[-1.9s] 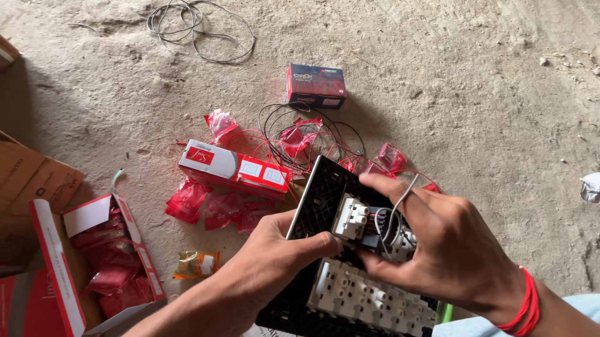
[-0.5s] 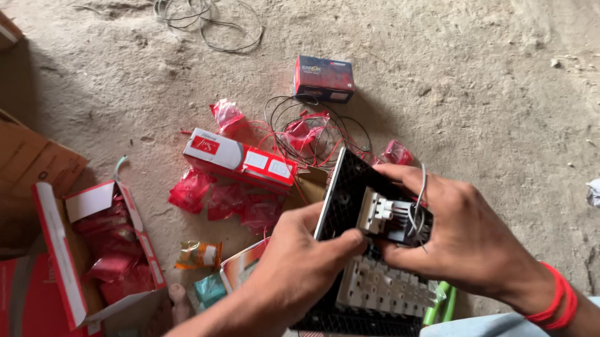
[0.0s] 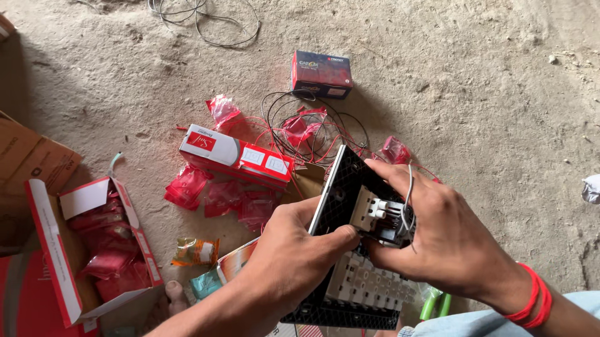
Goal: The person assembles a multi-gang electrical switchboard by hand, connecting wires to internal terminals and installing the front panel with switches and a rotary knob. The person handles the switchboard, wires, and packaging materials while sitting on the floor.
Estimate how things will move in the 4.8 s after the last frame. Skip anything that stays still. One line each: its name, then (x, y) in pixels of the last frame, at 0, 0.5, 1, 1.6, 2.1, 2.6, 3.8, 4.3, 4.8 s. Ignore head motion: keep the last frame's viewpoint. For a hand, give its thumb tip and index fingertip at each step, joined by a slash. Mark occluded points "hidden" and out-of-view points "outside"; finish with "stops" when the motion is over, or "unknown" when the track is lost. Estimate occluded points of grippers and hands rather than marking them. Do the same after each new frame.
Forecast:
white multi-gang switchboard with black back: (354, 247) (358, 247) (353, 245) (352, 234) (340, 231) (340, 239) (341, 230) (353, 236) (354, 224)
fan regulator module with rotary knob: (392, 221) (390, 222) (388, 220) (387, 209) (369, 205) (368, 214) (374, 207) (376, 204) (375, 191)
left hand: (357, 231)/(365, 223) (354, 234)/(353, 226) (357, 231)/(350, 219) (349, 221)/(353, 212) (332, 222)/(340, 209) (336, 224)/(341, 213) (333, 216)/(344, 194) (340, 214)/(337, 207) (368, 242)/(333, 207)
right hand: (369, 244)/(368, 160) (360, 249)/(370, 168) (360, 246)/(374, 169) (388, 243)/(378, 156) (371, 234)/(374, 193) (368, 243)/(368, 200) (363, 227)/(376, 184) (361, 231)/(366, 188) (379, 201)/(350, 202)

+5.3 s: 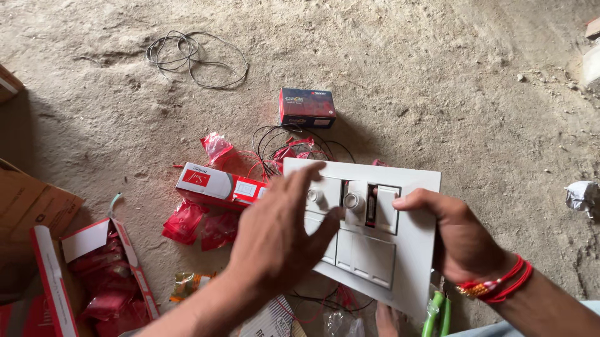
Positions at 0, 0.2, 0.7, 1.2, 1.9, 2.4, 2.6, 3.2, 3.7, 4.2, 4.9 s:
white multi-gang switchboard with black back: (356, 234) (354, 243) (339, 260) (337, 291) (339, 294) (336, 282) (330, 281) (335, 279) (334, 290) (340, 280) (338, 280)
fan regulator module with rotary knob: (354, 202) (361, 213) (341, 231) (341, 255) (350, 273) (345, 259) (339, 262) (342, 258) (348, 266) (347, 253) (344, 254)
left hand: (341, 214)/(318, 165) (344, 215)/(324, 166) (340, 193)/(313, 206) (330, 219)/(308, 237) (363, 261)/(345, 257) (352, 246)/(321, 258) (345, 248)/(326, 253) (331, 253)/(330, 245) (337, 260)/(329, 256) (333, 243)/(320, 240) (334, 247)/(326, 226)
right hand: (402, 201)/(377, 197) (413, 206)/(380, 201) (394, 213)/(365, 211) (383, 228)/(349, 219) (387, 221)/(359, 233) (364, 225)/(359, 203) (358, 224)/(362, 210) (361, 218)/(362, 198) (365, 250)/(360, 234) (367, 241)/(359, 237) (366, 243)/(356, 236)

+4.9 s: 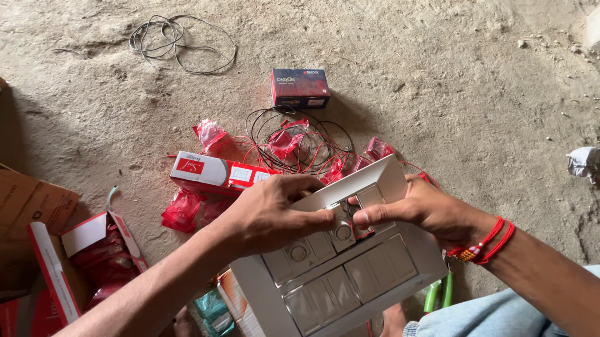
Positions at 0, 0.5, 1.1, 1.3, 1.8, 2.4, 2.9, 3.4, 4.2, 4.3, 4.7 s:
white multi-gang switchboard with black back: (337, 256) (339, 256) (331, 255) (335, 255) (342, 248) (343, 242) (343, 244) (334, 249) (325, 253) (324, 253) (331, 256)
fan regulator module with rotary knob: (342, 230) (344, 232) (343, 238) (348, 239) (352, 234) (354, 231) (351, 233) (346, 237) (339, 241) (338, 240) (343, 238)
left hand: (331, 223)/(323, 204) (332, 224)/(321, 216) (333, 233)/(332, 212) (338, 239)/(334, 219) (348, 237)/(342, 211) (345, 229)/(340, 206) (354, 230)/(345, 208) (348, 234)/(340, 207) (336, 237)/(333, 195) (335, 236)/(334, 193) (337, 236)/(338, 197)
right hand: (364, 218)/(354, 212) (364, 217)/(354, 210) (352, 216)/(372, 155) (352, 218)/(385, 151) (354, 212)/(394, 146) (357, 209)/(396, 139) (353, 211)/(375, 148) (355, 220)/(378, 152) (355, 224)/(368, 164) (352, 223)/(370, 160) (356, 219)/(371, 150)

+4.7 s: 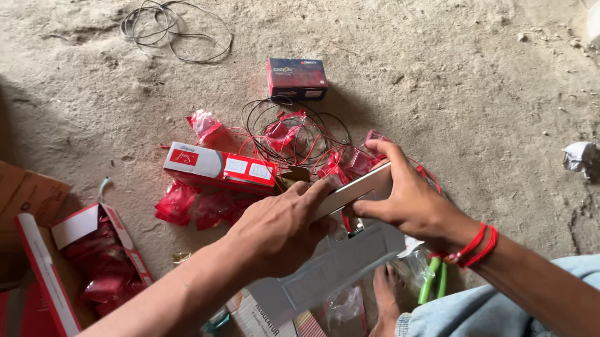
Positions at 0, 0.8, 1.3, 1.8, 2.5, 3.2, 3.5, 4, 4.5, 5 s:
white multi-gang switchboard with black back: (325, 247) (332, 268) (335, 268) (335, 241) (334, 252) (282, 186) (258, 184) (270, 204) (259, 206) (286, 213)
fan regulator module with rotary knob: (337, 229) (338, 244) (338, 243) (339, 214) (338, 224) (294, 161) (270, 164) (284, 189) (273, 184) (301, 188)
small white switch module: hidden hidden hidden hidden hidden hidden (273, 234) (295, 213) (317, 192) (340, 170)
left hand: (332, 226)/(333, 188) (351, 227)/(331, 209) (351, 217)/(331, 193) (320, 218)/(304, 184) (320, 199)/(299, 207) (286, 127)/(257, 148) (274, 133)/(238, 151) (291, 154)/(265, 166) (270, 144)/(237, 170) (297, 140)/(280, 159)
right hand: (351, 210)/(367, 141) (344, 210)/(346, 150) (348, 202)/(346, 153) (362, 182)/(369, 144) (353, 228)/(355, 135) (396, 131)/(390, 118) (363, 192)/(354, 189) (279, 236)/(270, 219) (316, 236)/(299, 208) (347, 195)/(334, 146)

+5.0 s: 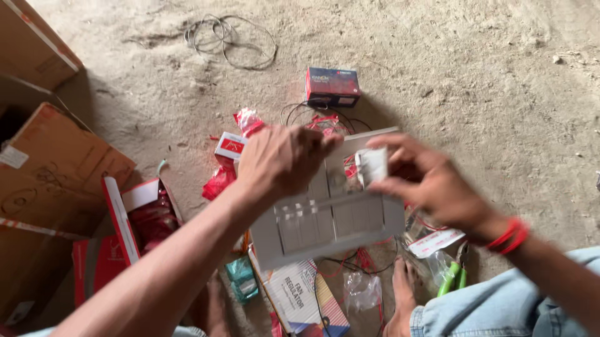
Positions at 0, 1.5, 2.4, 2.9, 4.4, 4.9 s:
white multi-gang switchboard with black back: (323, 198) (329, 220) (333, 222) (336, 225) (340, 236) (330, 233)
fan regulator module with rotary knob: (337, 178) (340, 196) (344, 199) (348, 200) (350, 211) (348, 214)
small white switch module: (372, 167) (365, 186) (372, 197) (371, 195) (370, 207) (365, 212)
left hand: (339, 135)/(321, 153) (334, 159)/(323, 175) (340, 158)/(316, 187) (345, 161)/(320, 188) (347, 170)/(321, 194) (353, 177)/(324, 194)
right hand: (378, 187)/(369, 145) (367, 191)/(379, 192) (372, 189)/(359, 175) (375, 187)/(364, 171) (371, 194)/(367, 182) (371, 201)/(371, 195)

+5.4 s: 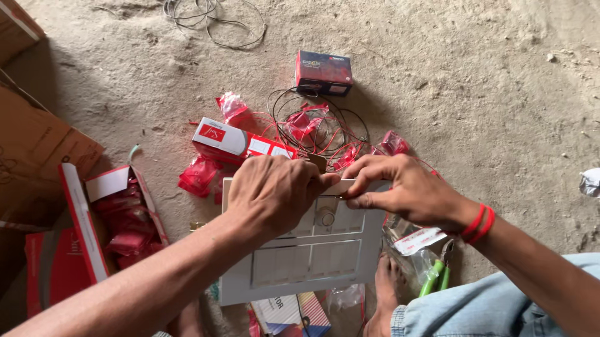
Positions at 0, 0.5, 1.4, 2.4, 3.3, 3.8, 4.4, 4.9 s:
white multi-gang switchboard with black back: (305, 236) (310, 232) (323, 264) (330, 227) (342, 248) (344, 249) (351, 259) (351, 264)
fan regulator module with rotary knob: (325, 217) (329, 206) (336, 234) (339, 202) (337, 234) (343, 239) (347, 254) (348, 262)
small white switch module: (346, 215) (348, 204) (357, 229) (360, 196) (355, 220) (360, 223) (363, 238) (364, 245)
left hand: (338, 178)/(304, 193) (334, 165)/(302, 188) (333, 194)/(313, 215) (334, 165)/(309, 186) (343, 209)/(332, 214) (347, 215)/(339, 206) (344, 227)/(352, 223) (349, 236)/(344, 227)
right hand: (355, 207)/(352, 201) (354, 202)/(356, 179) (347, 225)/(350, 207) (357, 179)/(383, 127) (372, 200)/(358, 189) (374, 203)/(360, 190) (379, 218)/(369, 204) (378, 228)/(369, 208)

